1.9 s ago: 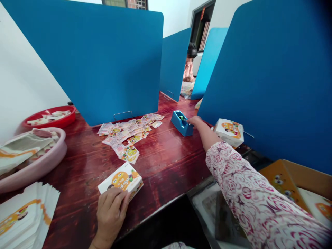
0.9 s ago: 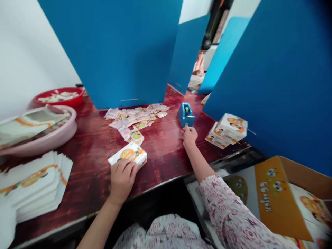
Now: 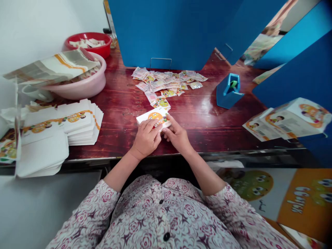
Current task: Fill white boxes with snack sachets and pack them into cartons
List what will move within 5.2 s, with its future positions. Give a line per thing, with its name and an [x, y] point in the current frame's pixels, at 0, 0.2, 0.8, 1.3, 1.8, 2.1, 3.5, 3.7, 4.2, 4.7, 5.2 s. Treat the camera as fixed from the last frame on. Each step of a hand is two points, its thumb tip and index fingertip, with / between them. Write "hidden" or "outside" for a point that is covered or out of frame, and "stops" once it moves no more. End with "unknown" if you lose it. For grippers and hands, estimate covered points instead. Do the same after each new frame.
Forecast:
closed white snack box with orange cartoon print: [154, 119] [160, 119] [172, 126] [224, 127] [291, 112] [270, 103] hidden hidden [253, 112] stops
white folding snack box with lid flap: [18, 128] hidden hidden hidden hidden hidden [1, 113] [73, 121] [149, 145] [153, 156] [139, 165]
left hand: [159, 131]/[163, 125] [156, 127]/[160, 122] [161, 125]/[153, 117] [195, 126]/[184, 117] [190, 133]/[184, 127] [179, 134]/[176, 129] [16, 128]/[16, 116] [76, 142]/[76, 119] [146, 130]/[141, 117] [150, 132]/[147, 139] [166, 159]/[164, 165]
right hand: [163, 128]/[167, 114] [163, 132]/[174, 112] [177, 131]/[173, 121] [211, 138]/[207, 125] [252, 118]/[246, 118] [251, 110]/[249, 111] unknown

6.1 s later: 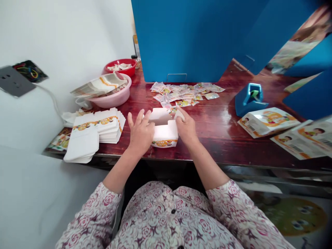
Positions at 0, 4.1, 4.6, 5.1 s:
right hand: [177, 116]/[173, 107] [158, 128]/[163, 119] [165, 130]/[164, 118] [170, 129]/[169, 119]

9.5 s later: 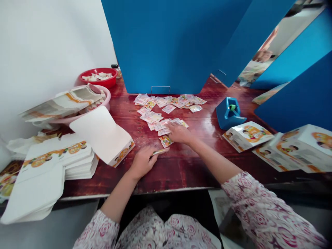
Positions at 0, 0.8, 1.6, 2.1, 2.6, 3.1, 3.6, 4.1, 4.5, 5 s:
bunch of snack sachets: [161, 151] [160, 178] [161, 179] [158, 179] [159, 178] [160, 180] stops
left hand: [157, 154]/[159, 153] [156, 179]/[157, 178] [155, 180]/[157, 179] [153, 182]/[157, 181] [154, 180]/[155, 175] [154, 181]/[156, 180] [153, 183]/[154, 184] [154, 182]/[155, 168] [155, 184]/[158, 179] [155, 185]/[156, 174]
right hand: [170, 133]/[165, 124] [164, 131]/[164, 133] [163, 130]/[162, 133] [156, 171]/[162, 178] [163, 158]/[163, 156] [163, 142]/[162, 137] [153, 170]/[154, 170] [164, 150]/[162, 145] [173, 141]/[170, 138] [175, 145]/[175, 143]

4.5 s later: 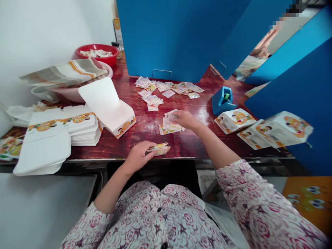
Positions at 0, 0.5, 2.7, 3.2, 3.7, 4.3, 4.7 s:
right hand: [172, 119]/[169, 117] [174, 123]/[173, 122] [180, 125]/[182, 124] [175, 118]/[171, 111] [181, 135]/[171, 128] [168, 131]/[164, 123] [159, 131]/[158, 139]

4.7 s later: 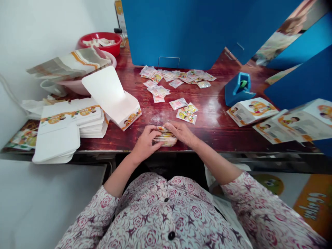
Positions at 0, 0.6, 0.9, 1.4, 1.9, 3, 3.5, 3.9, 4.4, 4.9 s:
left hand: [161, 142]/[162, 135] [162, 143]/[164, 132] [162, 143]/[164, 132] [164, 141]/[164, 132] [163, 141]/[163, 132] [162, 142]/[162, 124] [162, 142]/[162, 123] [163, 142]/[162, 124] [163, 141]/[160, 119] [162, 142]/[163, 123]
right hand: [165, 123]/[163, 131] [193, 107]/[186, 104] [192, 111]/[190, 109] [187, 118]/[185, 115] [161, 126]/[161, 131] [165, 86]/[166, 90] [165, 93]/[165, 90] [162, 120]/[161, 123] [160, 124]/[162, 131] [151, 93]/[154, 88]

